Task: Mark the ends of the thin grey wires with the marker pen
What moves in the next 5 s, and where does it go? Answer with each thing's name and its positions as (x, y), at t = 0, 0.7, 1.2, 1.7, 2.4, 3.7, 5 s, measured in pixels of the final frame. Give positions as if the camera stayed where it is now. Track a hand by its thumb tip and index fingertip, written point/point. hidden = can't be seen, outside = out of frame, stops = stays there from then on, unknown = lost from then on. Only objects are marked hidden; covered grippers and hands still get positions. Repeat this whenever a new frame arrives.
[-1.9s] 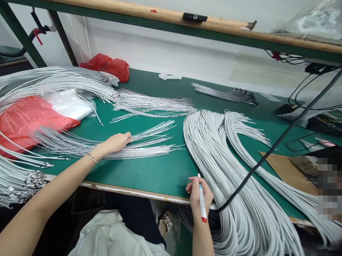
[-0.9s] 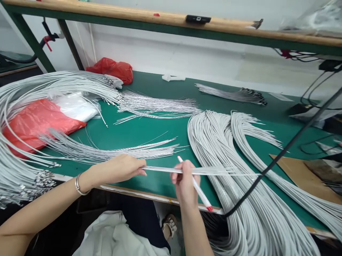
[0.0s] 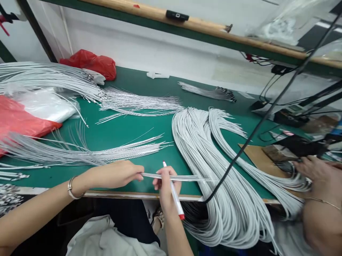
white marker pen with red end: (174, 191) (219, 201) (202, 207) (195, 205) (191, 204) (196, 208) (196, 204)
bunch of thin grey wires: (131, 173) (123, 176) (122, 175) (119, 176) (116, 177) (118, 179) (113, 181)
left hand: (143, 177)/(135, 183) (164, 187)/(156, 194) (174, 180)/(168, 187) (174, 181)/(172, 188) (174, 189)/(169, 197) (179, 185)/(171, 192) (177, 193)/(167, 200)
right hand: (165, 166)/(158, 175) (202, 175)/(197, 165) (187, 186)/(184, 188) (179, 177)/(176, 195) (175, 177)/(174, 196) (184, 184)/(187, 166) (176, 182)/(180, 198)

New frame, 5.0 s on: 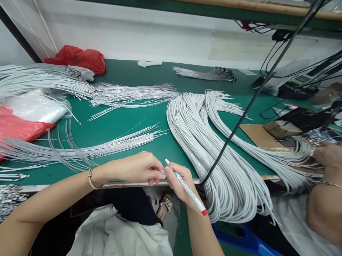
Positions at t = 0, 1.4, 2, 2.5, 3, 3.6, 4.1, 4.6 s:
white marker pen with red end: (185, 186) (173, 197) (194, 197) (194, 191) (194, 184) (182, 192) (201, 189) (185, 183)
bunch of thin grey wires: (102, 173) (104, 170) (103, 169) (106, 170) (105, 169) (109, 167) (105, 170) (107, 166)
left hand: (165, 178)/(157, 185) (169, 169)/(165, 176) (172, 168)/(166, 175) (172, 180)/(164, 184) (172, 174)/(164, 181) (177, 163)/(169, 173) (171, 168)/(160, 170) (169, 168)/(160, 171)
right hand: (165, 168)/(171, 182) (169, 171)/(173, 155) (174, 167)/(169, 161) (170, 170)/(174, 183) (175, 164)/(173, 174) (174, 165)/(175, 148) (196, 171)/(188, 163) (175, 167)/(172, 170)

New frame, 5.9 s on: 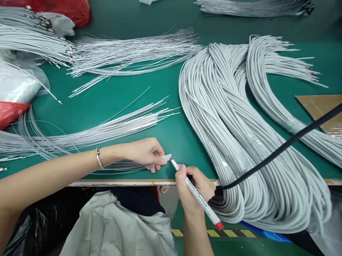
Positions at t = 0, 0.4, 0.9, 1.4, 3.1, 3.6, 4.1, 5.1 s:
white marker pen with red end: (196, 193) (197, 195) (212, 199) (192, 193) (218, 164) (197, 168) (217, 151) (198, 161)
bunch of thin grey wires: (85, 166) (84, 167) (82, 160) (40, 139) (107, 151) (80, 52) (119, 29) hidden
left hand: (171, 167)/(160, 170) (168, 165)/(160, 170) (178, 151)/(166, 157) (215, 58)/(188, 88) unknown
right hand: (182, 165)/(180, 176) (182, 166)/(180, 178) (198, 171)/(189, 172) (191, 169)/(181, 156) unknown

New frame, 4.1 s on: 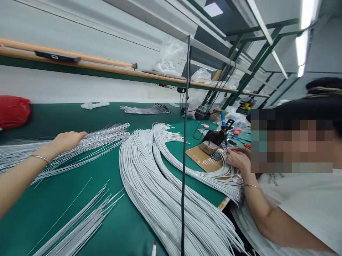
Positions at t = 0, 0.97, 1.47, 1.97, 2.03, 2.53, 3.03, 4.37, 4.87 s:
white marker pen with red end: (154, 250) outside outside outside outside outside outside hidden outside
right hand: (174, 203)/(174, 191) (139, 255)/(143, 237) outside outside outside outside outside/(101, 254) outside outside

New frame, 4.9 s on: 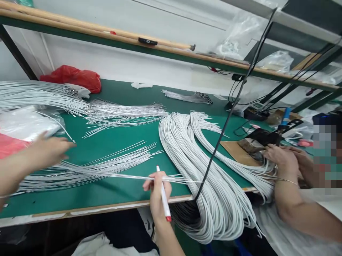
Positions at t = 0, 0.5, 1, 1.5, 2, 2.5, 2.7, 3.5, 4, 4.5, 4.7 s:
white marker pen with red end: (164, 194) (178, 196) (196, 198) (184, 206) (180, 204) (177, 202) (178, 202) (181, 207) (177, 206) (175, 204) (183, 209)
bunch of thin grey wires: (115, 176) (111, 191) (105, 195) (106, 193) (104, 192) (103, 192) (103, 192) (101, 193) (100, 194) stops
left hand: (78, 148)/(77, 148) (153, 189)/(146, 197) (156, 198)/(147, 208) (162, 192)/(159, 197) (162, 190)/(158, 199) (159, 193)/(156, 203) (158, 190)/(156, 201) (159, 191)/(156, 203) (158, 195)/(152, 209) (160, 193)/(154, 205) (160, 190)/(154, 199)

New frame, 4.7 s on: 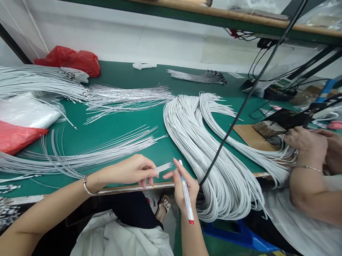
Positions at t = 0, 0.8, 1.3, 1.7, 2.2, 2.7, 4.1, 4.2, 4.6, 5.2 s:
white marker pen with red end: (186, 193) (182, 191) (191, 196) (181, 195) (190, 187) (185, 185) (192, 187) (192, 188) (189, 190) (161, 200)
bunch of thin grey wires: (96, 179) (97, 183) (94, 182) (95, 181) (100, 174) (104, 171) (101, 174) (100, 174) (103, 170) (104, 178)
left hand: (161, 175)/(155, 184) (165, 181)/(159, 192) (167, 174)/(161, 185) (167, 171)/(161, 181) (163, 171)/(158, 179) (162, 171)/(160, 178) (163, 171)/(157, 179) (163, 171)/(157, 179) (169, 164)/(166, 170) (172, 169)/(167, 170)
right hand: (174, 171)/(169, 159) (164, 173)/(167, 185) (175, 173)/(168, 165) (173, 178)/(169, 162) (174, 171)/(172, 176) (170, 170)/(168, 173) (182, 171)/(178, 172) (183, 171)/(179, 170) (183, 170)/(175, 168) (145, 176)/(146, 181)

